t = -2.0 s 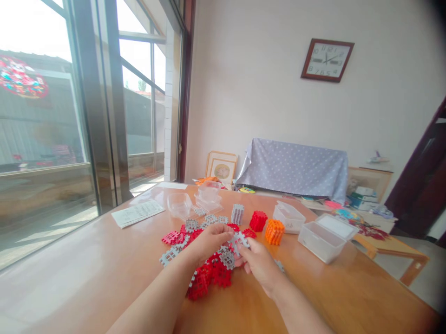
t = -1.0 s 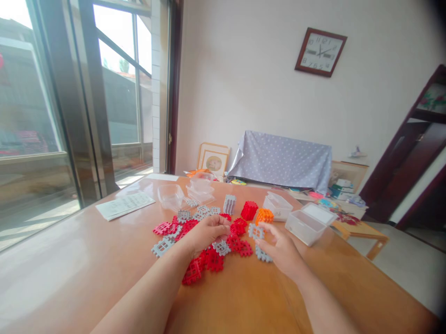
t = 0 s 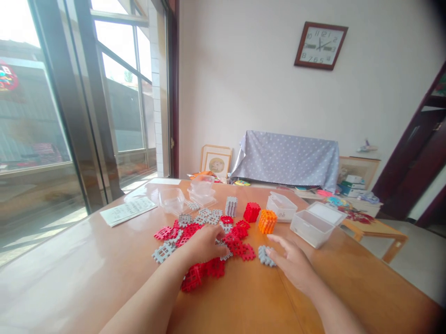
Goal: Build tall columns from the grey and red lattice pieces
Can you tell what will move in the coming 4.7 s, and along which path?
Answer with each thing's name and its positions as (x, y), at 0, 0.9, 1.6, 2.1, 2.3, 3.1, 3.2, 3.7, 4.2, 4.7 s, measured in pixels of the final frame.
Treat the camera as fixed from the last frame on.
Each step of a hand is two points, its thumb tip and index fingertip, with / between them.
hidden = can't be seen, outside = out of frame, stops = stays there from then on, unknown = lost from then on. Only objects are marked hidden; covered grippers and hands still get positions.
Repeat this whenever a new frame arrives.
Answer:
grey square lattice piece: (224, 250) (236, 229) (237, 240) (238, 238) (238, 244) (268, 249) (268, 250) (268, 252) (268, 244) (268, 244)
left hand: (226, 252)/(224, 241) (229, 225)/(227, 232) (234, 235)/(231, 232) (235, 236)/(232, 233) (235, 241)/(235, 237) (235, 236)/(232, 232) (235, 235)/(232, 232) (232, 232)/(230, 230) (219, 236)/(221, 232) (228, 248)/(230, 246)
right hand: (270, 251)/(268, 237) (248, 245)/(246, 233) (245, 243)/(242, 244) (245, 245)/(245, 242) (247, 255)/(247, 230) (276, 256)/(273, 239) (276, 258)/(273, 241) (276, 262)/(272, 243) (275, 249)/(273, 235) (271, 264)/(266, 240)

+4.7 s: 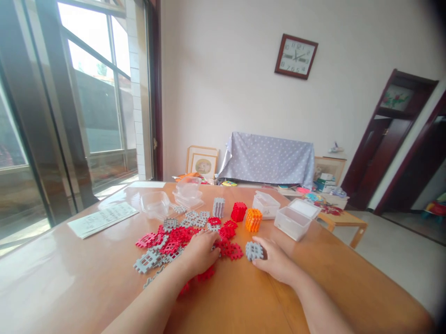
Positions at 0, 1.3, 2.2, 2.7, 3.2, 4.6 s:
left hand: (217, 250)/(219, 248) (224, 224)/(225, 221) (217, 243)/(221, 238) (209, 230)/(210, 226) (213, 232)/(212, 237) (221, 219)/(216, 225)
right hand: (258, 261)/(253, 238) (252, 250)/(251, 229) (252, 246)/(251, 231) (253, 246)/(252, 232) (253, 246)/(251, 233) (254, 244)/(256, 228)

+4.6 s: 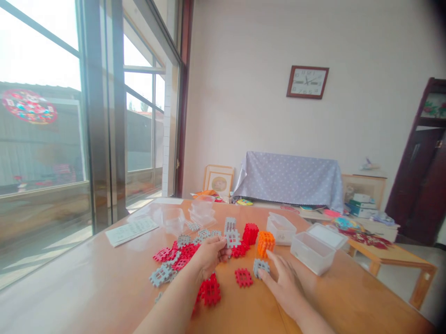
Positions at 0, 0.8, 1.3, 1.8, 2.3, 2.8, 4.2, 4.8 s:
grey square lattice piece: (233, 238) (254, 263) (263, 262) stops
left hand: (229, 239)/(225, 245) (247, 262)/(245, 264) (244, 256)/(242, 257) (245, 261)/(243, 263) (249, 250)/(249, 249) (247, 243)/(250, 251) (216, 228)/(216, 232) (219, 267)/(221, 258)
right hand: (265, 271)/(267, 253) (258, 275)/(258, 252) (269, 270)/(268, 256) (267, 273)/(267, 257) (280, 262)/(279, 256) (279, 259)/(279, 256) (278, 266)/(280, 277) (272, 270)/(273, 275)

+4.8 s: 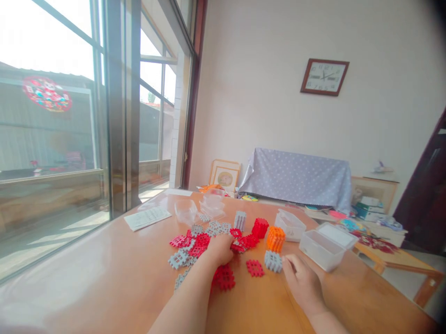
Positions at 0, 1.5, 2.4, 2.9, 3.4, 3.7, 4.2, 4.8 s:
grey square lattice piece: hidden (253, 237) (262, 248) (274, 255) stops
left hand: (232, 255)/(234, 248) (245, 229)/(247, 232) (255, 244)/(252, 241) (248, 236)/(245, 238) (246, 234)/(244, 236) (243, 232)/(240, 233) (239, 249)/(239, 243) (226, 237)/(230, 232)
right hand: (285, 262)/(285, 267) (258, 243)/(257, 240) (268, 258)/(265, 238) (281, 263)/(278, 247) (277, 265)/(275, 247) (277, 264)/(274, 250) (269, 247)/(267, 242) (251, 257)/(245, 251)

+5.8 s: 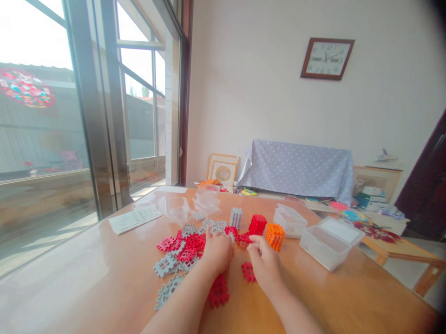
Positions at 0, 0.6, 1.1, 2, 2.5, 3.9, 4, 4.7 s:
grey square lattice piece: hidden (277, 326) (280, 332) (240, 240) (247, 234) (256, 239) (257, 237) (274, 247)
left hand: (232, 245)/(231, 249) (237, 243)/(238, 249) outside/(282, 311) (236, 247)/(234, 243) (243, 241)/(237, 240) (251, 240)/(248, 246) (251, 240)/(248, 245) (257, 240)/(263, 245)
right hand: (252, 245)/(249, 240) (256, 243)/(253, 235) (273, 237)/(268, 232) (267, 239)/(263, 234) (256, 245)/(258, 228) (260, 249)/(260, 232) (261, 249)/(262, 232) (279, 257)/(276, 243)

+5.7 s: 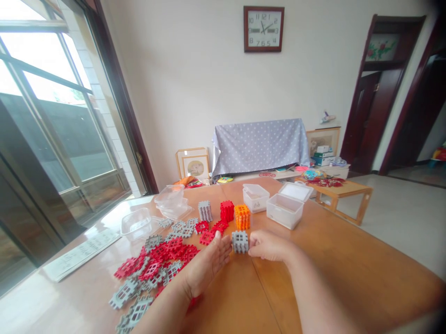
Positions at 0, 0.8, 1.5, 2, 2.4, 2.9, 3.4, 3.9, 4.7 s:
grey square lattice piece: hidden hidden hidden hidden hidden hidden (206, 237) (214, 245) (235, 236)
left hand: (217, 234)/(235, 237) (218, 235)/(234, 238) (181, 240)/(175, 236) (184, 241)/(182, 235) (163, 253)/(165, 246) (169, 245)/(170, 243) (203, 242)/(201, 243) (208, 241)/(213, 241) (222, 245)/(222, 243)
right hand: (255, 254)/(255, 254) (251, 252)/(253, 252) (237, 231)/(238, 235) (228, 241)/(228, 244) (228, 243)/(228, 244) (226, 241)/(226, 244) (223, 245)/(218, 237) (226, 242)/(218, 229) (239, 246)/(233, 225)

